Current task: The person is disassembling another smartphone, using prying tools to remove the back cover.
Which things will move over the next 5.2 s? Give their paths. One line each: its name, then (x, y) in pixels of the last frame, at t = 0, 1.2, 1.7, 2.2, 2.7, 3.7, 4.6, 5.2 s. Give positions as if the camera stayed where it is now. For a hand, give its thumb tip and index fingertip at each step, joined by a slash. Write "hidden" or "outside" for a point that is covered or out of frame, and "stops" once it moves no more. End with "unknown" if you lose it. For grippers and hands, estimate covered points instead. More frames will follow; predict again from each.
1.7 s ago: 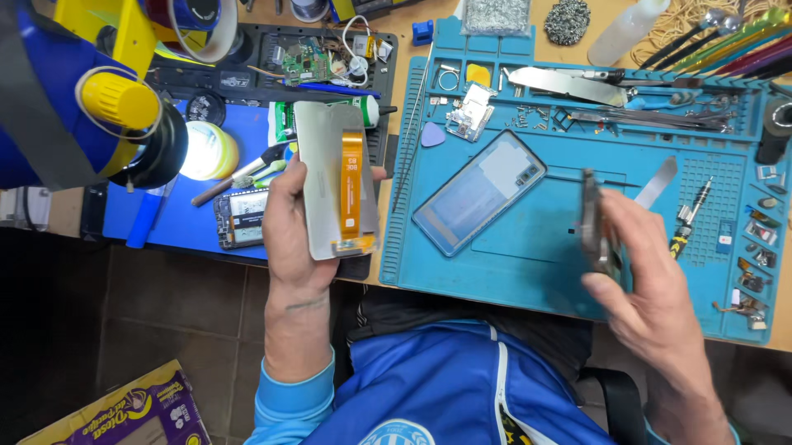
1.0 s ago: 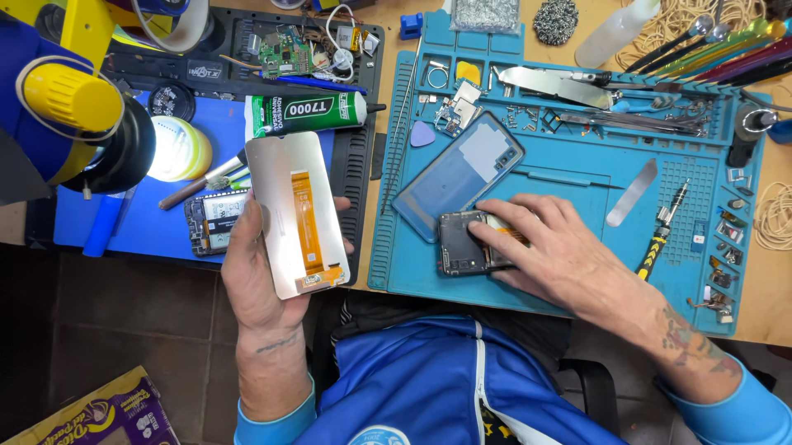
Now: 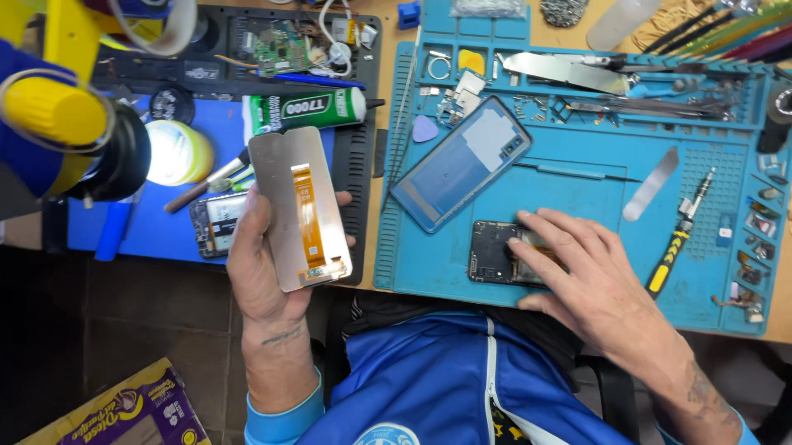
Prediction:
phone display panel with orange flex cable: (301, 209) (298, 216) (491, 81) outside hidden hidden hidden hidden
black smartphone body: (526, 255) (547, 267) (547, 267) (547, 267) (547, 267) (547, 267) hidden hidden
blue phone back cover: (460, 163) (685, 233) (718, 291) (672, 279) (721, 288) (614, 284) (618, 306) (582, 289)
thin flat metal pry blade: (651, 184) (651, 184) (651, 184) (651, 184) (651, 184) (651, 184) (694, 205) (693, 206)
yellow and black precision screwdriver: (679, 237) (679, 237) (679, 237) (679, 237) (679, 237) (679, 237) (706, 243) (693, 251)
left hand: (264, 199)/(294, 163) (282, 216)/(291, 190) (465, 77)/(468, 50) outside unknown
right hand: (517, 302)/(515, 244) (731, 259)/(737, 221) (651, 280)/(688, 233) (586, 291)/(611, 262) (619, 283)/(643, 241) (767, 336)/(741, 277) (591, 308)/(605, 256) (588, 305)/(604, 252)

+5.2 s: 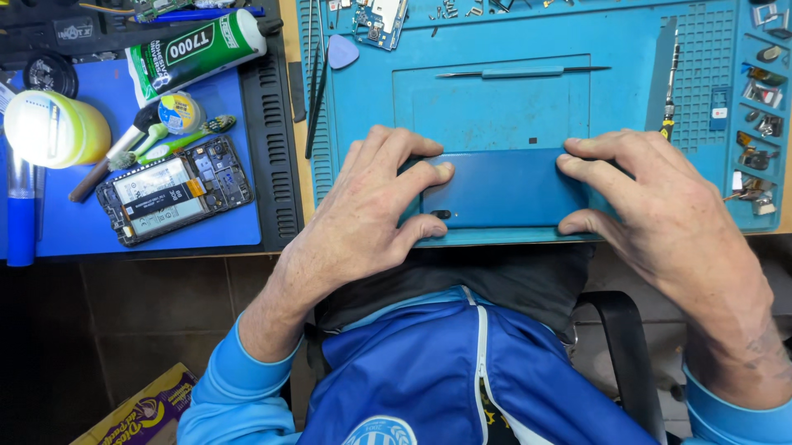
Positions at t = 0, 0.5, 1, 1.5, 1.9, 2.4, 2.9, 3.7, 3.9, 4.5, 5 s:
black smartphone body: hidden hidden hidden hidden hidden (553, 130) (554, 138) (550, 161) (550, 155) (506, 152) (503, 165)
blue phone back cover: (505, 188) (510, 187) (511, 200) (516, 123) (515, 128) (509, 145) (522, 147) (540, 163) (542, 156) (505, 156) (502, 181)
left hand: (447, 225)/(442, 173) (444, 229)/(451, 138) (445, 232)/(442, 168) (502, 164)/(486, 120) (562, 190)/(456, 64) (514, 211)/(495, 69) (541, 227)/(506, 71) (508, 159)/(517, 93) (512, 159)/(521, 127) (527, 148)/(526, 144) (448, 171)/(450, 160)
right hand: (561, 225)/(569, 161) (560, 234)/(567, 143) (559, 227)/(567, 173) (520, 190)/(555, 137) (517, 199)/(543, 142) (511, 219)/(530, 142) (504, 218)/(509, 166) (510, 208)/(545, 130) (527, 194)/(568, 110) (544, 165)/(548, 152) (544, 188)/(554, 172)

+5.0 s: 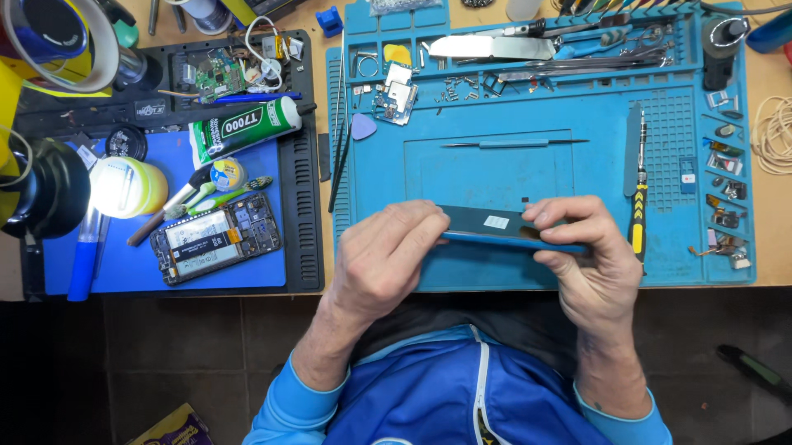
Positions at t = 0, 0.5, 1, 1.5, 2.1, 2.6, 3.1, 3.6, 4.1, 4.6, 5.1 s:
black smartphone body: (495, 226) (513, 223) (513, 241) (520, 250) (471, 210) (459, 244) (479, 215) (490, 225) (509, 224) (532, 223) (534, 220)
blue phone back cover: (495, 240) (513, 227) (516, 257) (522, 271) (484, 228) (463, 250) (478, 223) (489, 232) (509, 234) (537, 230) (542, 226)
left hand: (447, 232)/(449, 222) (451, 232)/(449, 211) (432, 265)/(436, 225) (441, 288)/(449, 258) (478, 252)/(454, 209) (470, 282)/(450, 246) (438, 219)/(391, 174) (428, 229)/(424, 203) (438, 239)/(450, 217) (464, 262)/(469, 242) (504, 276)/(509, 240)
right hand: (534, 246)/(542, 232) (541, 227)/(555, 209) (574, 264)/(582, 242) (598, 273)/(600, 244) (561, 218)/(528, 197) (545, 233)/(514, 205) (557, 243)/(557, 221) (584, 250)/(555, 228) (593, 241)/(579, 222) (580, 218)/(578, 200) (570, 220)/(569, 160)

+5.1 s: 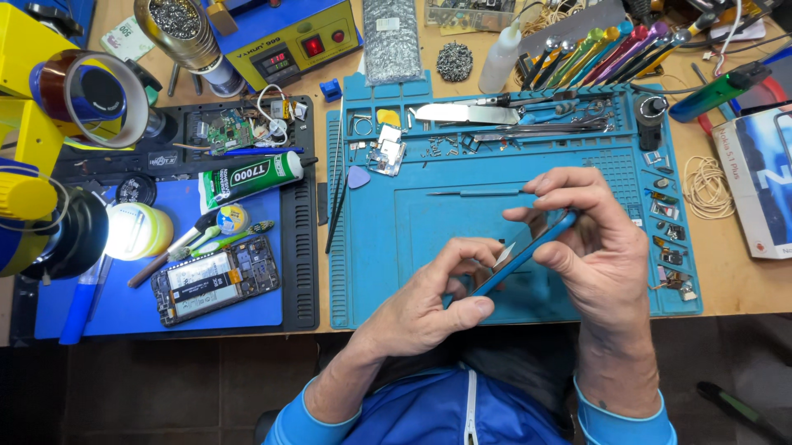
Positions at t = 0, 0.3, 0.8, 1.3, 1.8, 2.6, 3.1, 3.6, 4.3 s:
black smartphone body: (514, 255) (511, 266) (518, 244) (521, 240) (537, 245) (507, 245) (511, 228) (519, 224) (513, 223)
blue phone back cover: (520, 260) (518, 272) (526, 264) (530, 255) (550, 269) (529, 261) (528, 233) (539, 232) (532, 230)
left hand: (490, 304)/(493, 273) (486, 308)/(492, 271) (497, 289)/(506, 225) (496, 291)/(504, 224) (494, 315)/(489, 250) (491, 321)/(498, 240) (492, 331)/(492, 209) (492, 330)/(493, 220) (489, 327)/(487, 217)
right hand: (543, 254)/(539, 205) (545, 273)/(545, 238) (537, 276)/(541, 186) (522, 265)/(543, 192) (550, 271)/(573, 202) (507, 284)/(502, 204) (523, 213)/(505, 145) (540, 212)/(518, 140) (534, 210)/(517, 139)

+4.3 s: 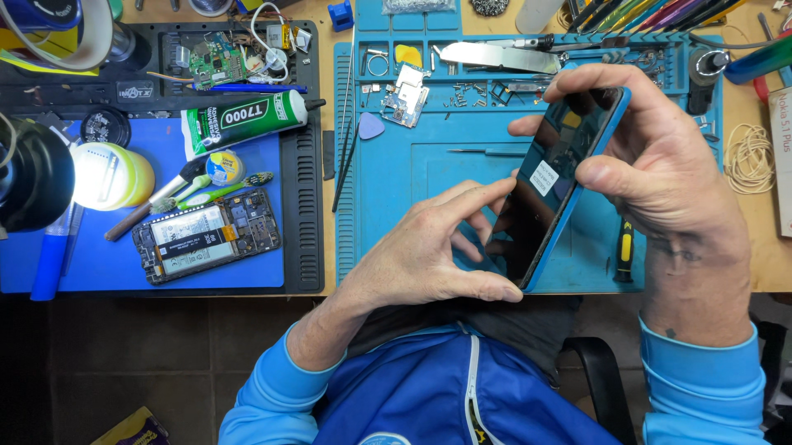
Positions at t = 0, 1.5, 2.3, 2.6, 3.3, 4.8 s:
black smartphone body: (553, 185) (550, 209) (531, 203) (551, 200) (540, 224) (508, 241)
blue phone back cover: (575, 195) (583, 228) (500, 182) (548, 181) (540, 215) (509, 233)
left hand: (515, 299)/(519, 177) (513, 324)/(492, 190) (483, 287)/(456, 220) (466, 242)/(461, 242) (450, 221)/(456, 218) (463, 236)/(461, 221)
right hand: (587, 172)/(567, 86) (604, 201)/(584, 98) (603, 185)/(610, 137) (621, 200)/(637, 166) (540, 214)/(569, 217) (552, 234)/(555, 226)

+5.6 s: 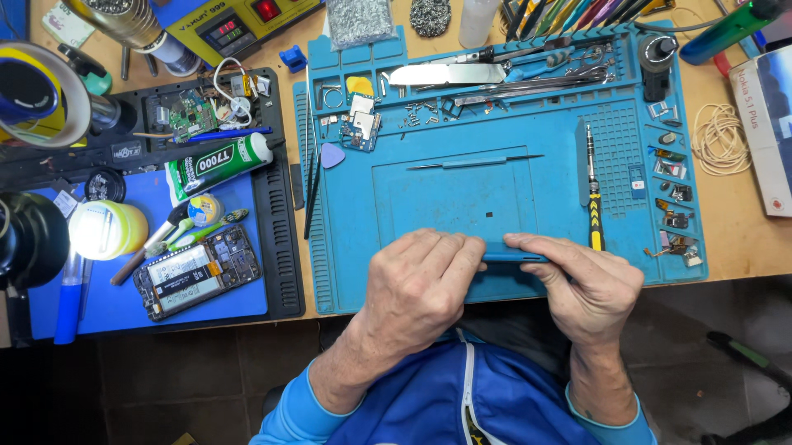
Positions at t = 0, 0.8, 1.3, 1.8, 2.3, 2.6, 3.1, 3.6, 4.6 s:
black smartphone body: (489, 260) (493, 257) (483, 260) (453, 246) (472, 248) (471, 248) (480, 245) (479, 242) (446, 246)
blue phone back cover: (491, 253) (493, 251) (486, 254) (452, 239) (472, 242) (470, 243) (481, 243) (480, 239) (446, 243)
left hand: (476, 247)/(479, 247) (449, 241)/(461, 240) (460, 272)/(466, 253) (427, 250)/(422, 229) (462, 250)/(459, 237) (463, 243)/(461, 239) (468, 236)/(477, 237) (503, 231)/(505, 229) (415, 254)/(416, 232)
right hand: (519, 254)/(523, 245) (521, 265)/(535, 238) (488, 255)/(485, 238) (484, 242)/(480, 235) (476, 246)/(482, 239) (477, 244)/(485, 242) (476, 243)/(481, 239) (516, 243)/(519, 233) (455, 260)/(461, 226)

